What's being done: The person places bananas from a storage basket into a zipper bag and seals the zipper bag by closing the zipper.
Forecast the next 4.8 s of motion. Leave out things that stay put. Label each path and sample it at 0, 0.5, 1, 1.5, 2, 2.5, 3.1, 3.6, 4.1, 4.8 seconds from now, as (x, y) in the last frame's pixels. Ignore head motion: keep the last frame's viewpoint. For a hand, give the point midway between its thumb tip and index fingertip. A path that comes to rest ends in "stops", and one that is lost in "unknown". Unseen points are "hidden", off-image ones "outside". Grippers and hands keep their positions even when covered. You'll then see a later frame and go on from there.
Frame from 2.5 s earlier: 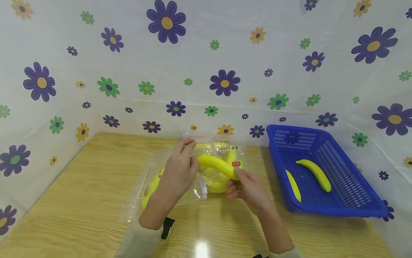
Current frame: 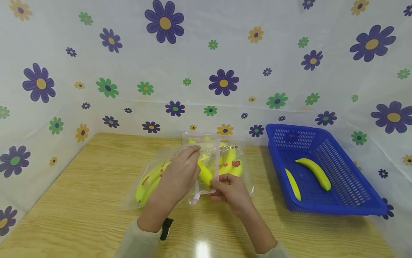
yellow banana: (293, 184) (293, 184) (293, 184) (293, 184) (293, 184) (293, 184) (293, 184) (293, 184) (295, 186) (304, 164)
left hand: (191, 156) (191, 155) (185, 148) (183, 147) (185, 148) (187, 149) (188, 150) (187, 149) stops
right hand: (205, 177) (207, 176) (208, 177) (242, 160) (290, 162) (287, 172) unknown

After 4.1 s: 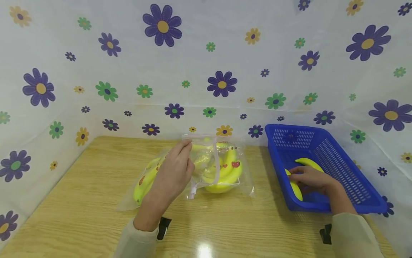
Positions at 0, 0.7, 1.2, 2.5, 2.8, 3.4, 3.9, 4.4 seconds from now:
yellow banana: (294, 186) (303, 163) (289, 150) (212, 170) (211, 169) (209, 164) (204, 174) (204, 174)
right hand: (276, 174) (291, 154) (280, 143) (213, 170) (213, 173) (211, 171) (207, 172) (208, 173)

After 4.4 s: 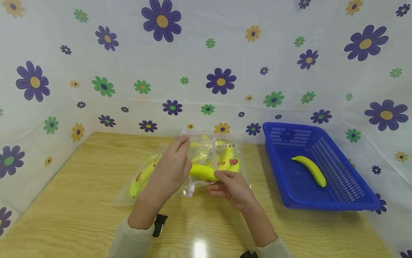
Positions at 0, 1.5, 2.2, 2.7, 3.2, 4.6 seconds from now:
right hand: (206, 170) (217, 175) unknown

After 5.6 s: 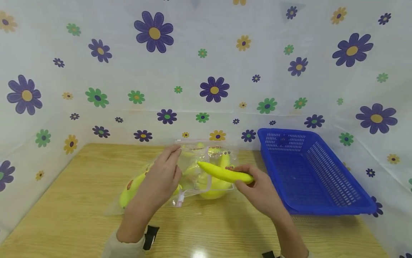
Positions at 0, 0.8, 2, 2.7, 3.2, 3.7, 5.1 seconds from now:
yellow banana: (225, 174) (201, 186) (194, 184) (192, 180) (190, 170) hidden hidden
left hand: (174, 155) (175, 154) (175, 157) (180, 161) (183, 162) (193, 167) (175, 176)
right hand: (227, 173) (206, 182) (200, 178) (194, 176) (196, 169) (197, 163) (187, 187)

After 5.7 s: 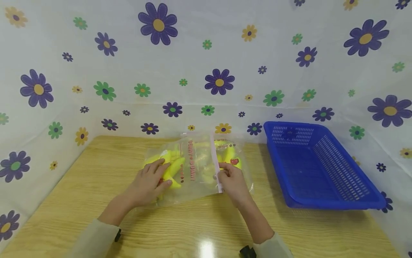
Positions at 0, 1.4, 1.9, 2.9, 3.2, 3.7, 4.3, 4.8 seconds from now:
clear zipper bag with pink print: (180, 171) (171, 181) (174, 179) (206, 169) (207, 171) (207, 169) (209, 174) (206, 173)
left hand: (166, 168) (142, 165) (136, 176) (162, 168) (167, 158) (164, 142) (163, 138) (163, 130)
right hand: (210, 166) (206, 142) (201, 164) (239, 146) (239, 149) (244, 144) (250, 141) (249, 141)

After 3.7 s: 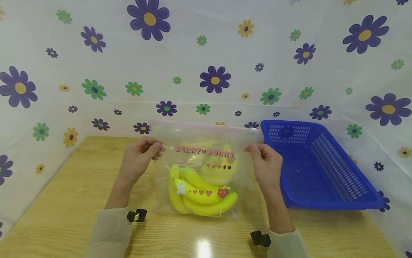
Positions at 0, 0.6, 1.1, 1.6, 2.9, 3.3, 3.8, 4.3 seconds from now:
clear zipper bag with pink print: (203, 171) (204, 176) (202, 175) (201, 177) (195, 179) stops
left hand: (158, 143) (156, 139) (156, 132) (212, 154) (217, 159) (211, 157) (210, 156) (207, 156)
right hand: (241, 145) (247, 142) (246, 142) (239, 149) (221, 160) (222, 159) (220, 158) (218, 158)

